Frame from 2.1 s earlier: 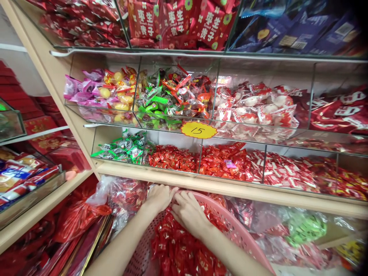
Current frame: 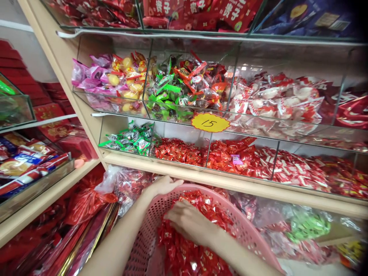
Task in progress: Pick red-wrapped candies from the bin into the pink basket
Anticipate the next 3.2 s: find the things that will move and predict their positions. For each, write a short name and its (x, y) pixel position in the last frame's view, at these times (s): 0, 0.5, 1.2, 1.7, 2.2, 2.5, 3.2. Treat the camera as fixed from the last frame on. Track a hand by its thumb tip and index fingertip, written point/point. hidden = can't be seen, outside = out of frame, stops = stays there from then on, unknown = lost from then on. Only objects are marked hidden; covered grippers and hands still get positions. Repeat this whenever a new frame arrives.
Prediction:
pink perforated plastic basket: (200, 239) (200, 238) (200, 230) (200, 232) (200, 232) (199, 236) (199, 244)
red-wrapped candy: hidden hidden hidden hidden hidden (243, 154) (236, 218)
left hand: (183, 181)/(171, 193) (183, 180)/(170, 193) (183, 178)/(174, 185) stops
right hand: (172, 221)/(168, 224) (169, 228)/(170, 228) (230, 157)/(228, 159) (226, 163)/(225, 160) (224, 156)/(219, 157) (236, 153)/(232, 153) (231, 216)/(230, 224)

